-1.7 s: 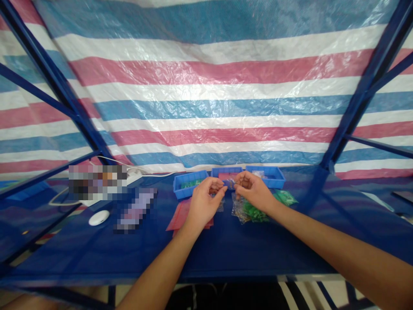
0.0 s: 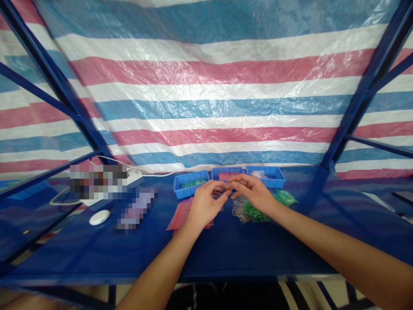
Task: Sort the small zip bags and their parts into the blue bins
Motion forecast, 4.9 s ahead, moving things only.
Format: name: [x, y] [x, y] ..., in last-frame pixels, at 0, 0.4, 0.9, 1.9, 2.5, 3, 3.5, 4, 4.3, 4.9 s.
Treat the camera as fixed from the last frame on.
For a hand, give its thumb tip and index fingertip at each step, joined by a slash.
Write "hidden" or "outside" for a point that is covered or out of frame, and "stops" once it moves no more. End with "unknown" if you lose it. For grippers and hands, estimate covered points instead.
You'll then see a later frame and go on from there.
small clear zip bag: [229, 188] [229, 184] [245, 169] hidden hidden hidden hidden hidden hidden hidden
pink zip bag: [181, 216] [181, 216] [181, 216] [191, 214] [188, 214] [188, 215] [222, 192] [223, 181] [228, 177] [225, 187]
left hand: [229, 193]/[230, 186] [226, 187]/[229, 189] [220, 184]/[223, 179] [202, 231]/[199, 198] [177, 230]/[184, 224] [192, 196]/[194, 195] [230, 173]/[233, 172] [218, 174]/[220, 174] [227, 185]/[224, 191] [224, 182]/[226, 180]
right hand: [233, 185]/[229, 184] [231, 188]/[230, 182] [250, 171]/[245, 159] [241, 182]/[238, 181] [237, 187]/[234, 186] [237, 188]/[234, 186] [231, 198]/[227, 173] [234, 184]/[232, 180] [237, 180]/[236, 177] [233, 188]/[229, 181]

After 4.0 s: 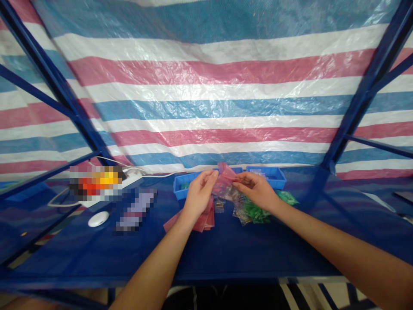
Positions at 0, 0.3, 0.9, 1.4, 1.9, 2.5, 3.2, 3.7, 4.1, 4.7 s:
pink zip bag: [224, 182] [228, 178] [226, 188] [226, 190] [227, 190] [227, 189] [229, 186] [228, 184] stops
left hand: [218, 175]/[221, 175] [227, 186]/[225, 192] [225, 183]/[226, 181] [229, 185]/[225, 172] [228, 186]/[229, 182] [230, 188]/[230, 183] [228, 187]/[226, 187] [228, 186]/[224, 177] [226, 184]/[219, 176] [233, 192]/[233, 187]
right hand: [235, 185]/[233, 181] [237, 181]/[236, 178] [234, 189]/[230, 182] [234, 189]/[230, 191] [234, 187]/[231, 190] [235, 187]/[231, 188] [237, 181]/[235, 181] [236, 184]/[235, 183] [236, 185]/[234, 183] [234, 185]/[229, 184]

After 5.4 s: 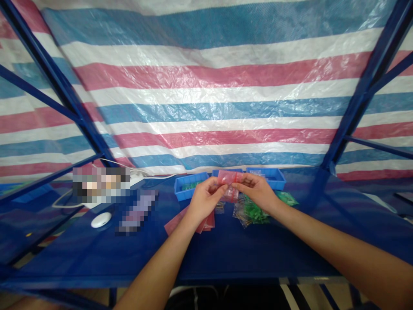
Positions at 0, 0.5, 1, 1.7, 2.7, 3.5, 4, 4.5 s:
pink zip bag: [229, 185] [228, 186] [230, 183] [224, 180] [223, 175] [226, 171] [226, 175] [225, 177]
left hand: [229, 187]/[228, 185] [231, 190]/[228, 192] [224, 183]/[222, 177] [224, 182]/[226, 180] [224, 181]/[218, 168] [213, 175]/[209, 168] [214, 177]/[211, 169] [221, 184]/[221, 176]
right hand: [234, 186]/[233, 182] [234, 188]/[232, 179] [235, 184]/[238, 184] [236, 182]/[233, 181] [234, 183]/[234, 166] [229, 168]/[228, 166] [233, 170]/[233, 171] [224, 190]/[222, 182]

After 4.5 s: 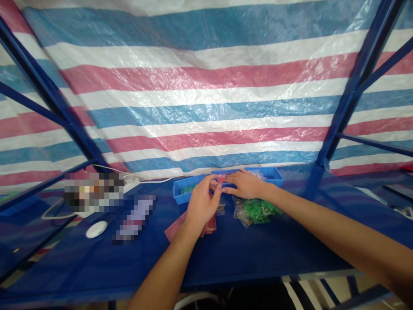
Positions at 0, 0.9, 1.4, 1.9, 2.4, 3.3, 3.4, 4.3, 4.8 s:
small clear zip bag: hidden hidden [231, 197] [232, 191] [233, 190] [231, 191] [231, 191] [230, 188] [230, 186]
left hand: [221, 186]/[221, 178] [218, 191]/[222, 184] [227, 195]/[233, 189] [231, 196]/[233, 189] [231, 195]/[233, 190] [229, 193]/[228, 183] [229, 193]/[228, 182] [228, 189]/[223, 179] [224, 188]/[228, 187]
right hand: [224, 191]/[222, 183] [227, 222]/[217, 213] [232, 198]/[231, 199] [233, 196]/[234, 186] [232, 195]/[233, 187] [232, 191]/[233, 185] [232, 191]/[232, 185] [234, 189]/[232, 183] [235, 189]/[232, 189]

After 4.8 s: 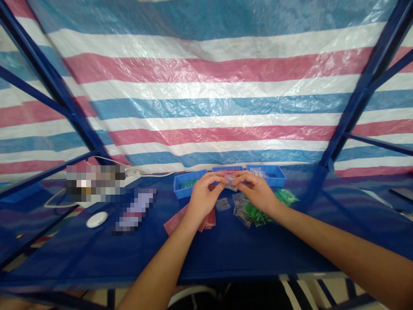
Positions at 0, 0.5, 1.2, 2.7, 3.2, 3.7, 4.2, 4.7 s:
tiny packet of metal parts: [223, 205] [223, 205] [223, 205] [227, 193] [228, 186] hidden hidden hidden
left hand: [224, 183]/[229, 183] [227, 185]/[228, 178] [228, 184]/[227, 174] [228, 191]/[232, 185] [234, 189]/[230, 179] [231, 190]/[229, 182] [230, 191]/[231, 183] [229, 195]/[230, 184]
right hand: [236, 185]/[233, 185] [236, 183]/[235, 179] [234, 183]/[233, 178] [240, 186]/[235, 180] [234, 188]/[234, 181] [234, 189]/[233, 178] [234, 189]/[233, 180] [231, 193]/[230, 182]

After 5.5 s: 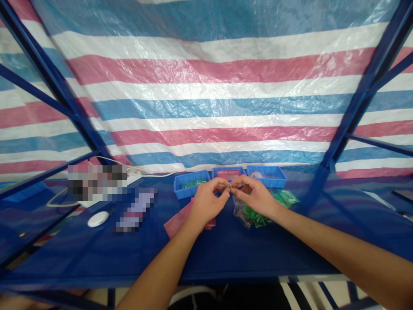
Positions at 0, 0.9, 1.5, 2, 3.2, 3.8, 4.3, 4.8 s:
small clear zip bag: [232, 187] [232, 187] [235, 182] [236, 180] [233, 183] [244, 173] [264, 172] [258, 174]
left hand: [229, 191]/[232, 187] [230, 191]/[230, 190] [231, 188]/[232, 185] [235, 189]/[236, 182] [232, 188]/[234, 182] [227, 185]/[225, 172] [223, 185]/[227, 178] [206, 213]/[205, 197]
right hand: [232, 191]/[230, 187] [233, 191]/[230, 187] [234, 187]/[236, 186] [235, 186]/[237, 184] [232, 189]/[231, 184] [246, 175]/[241, 167] [268, 166]/[269, 167] [263, 164]/[267, 170]

